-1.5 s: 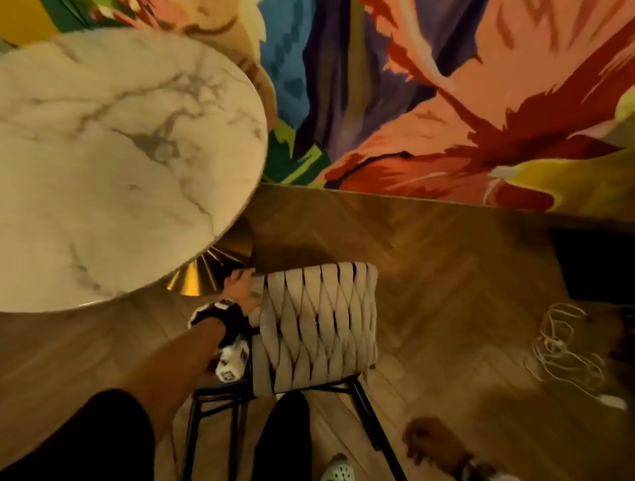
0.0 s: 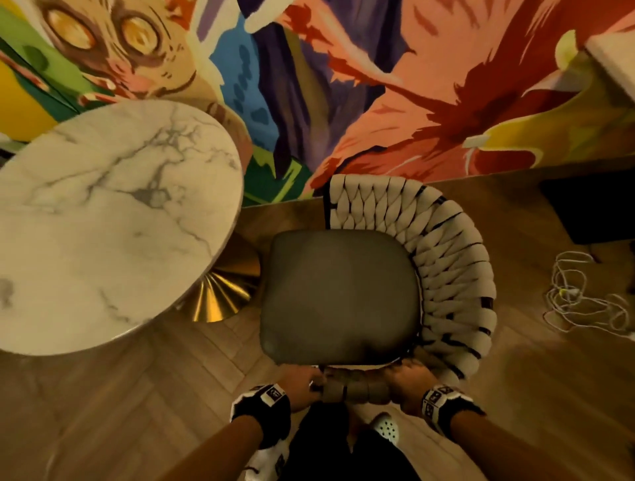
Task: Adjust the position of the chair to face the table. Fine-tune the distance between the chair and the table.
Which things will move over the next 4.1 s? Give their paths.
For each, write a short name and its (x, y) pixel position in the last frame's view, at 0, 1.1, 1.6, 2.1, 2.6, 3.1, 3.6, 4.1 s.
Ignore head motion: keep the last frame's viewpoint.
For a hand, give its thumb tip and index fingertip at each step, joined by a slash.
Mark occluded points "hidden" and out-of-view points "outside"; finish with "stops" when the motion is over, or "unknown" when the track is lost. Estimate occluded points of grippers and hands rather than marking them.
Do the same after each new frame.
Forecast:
woven-back chair with dark seat: (377, 293) (377, 296) (351, 250) (333, 207) (335, 193) (332, 190) (311, 181) (312, 191)
left hand: (327, 393)/(323, 393) outside (182, 426)/(189, 432) (198, 382)/(206, 394) (271, 303)/(268, 318) (262, 299)/(269, 301) (272, 273)/(270, 257) (273, 276)/(271, 268)
right hand: (400, 400)/(390, 387) (439, 383)/(430, 383) (404, 318)/(402, 318) (383, 264)/(381, 264) (425, 201)/(425, 208) (391, 154)/(405, 160) (377, 187)/(398, 188) (366, 228)/(378, 235)

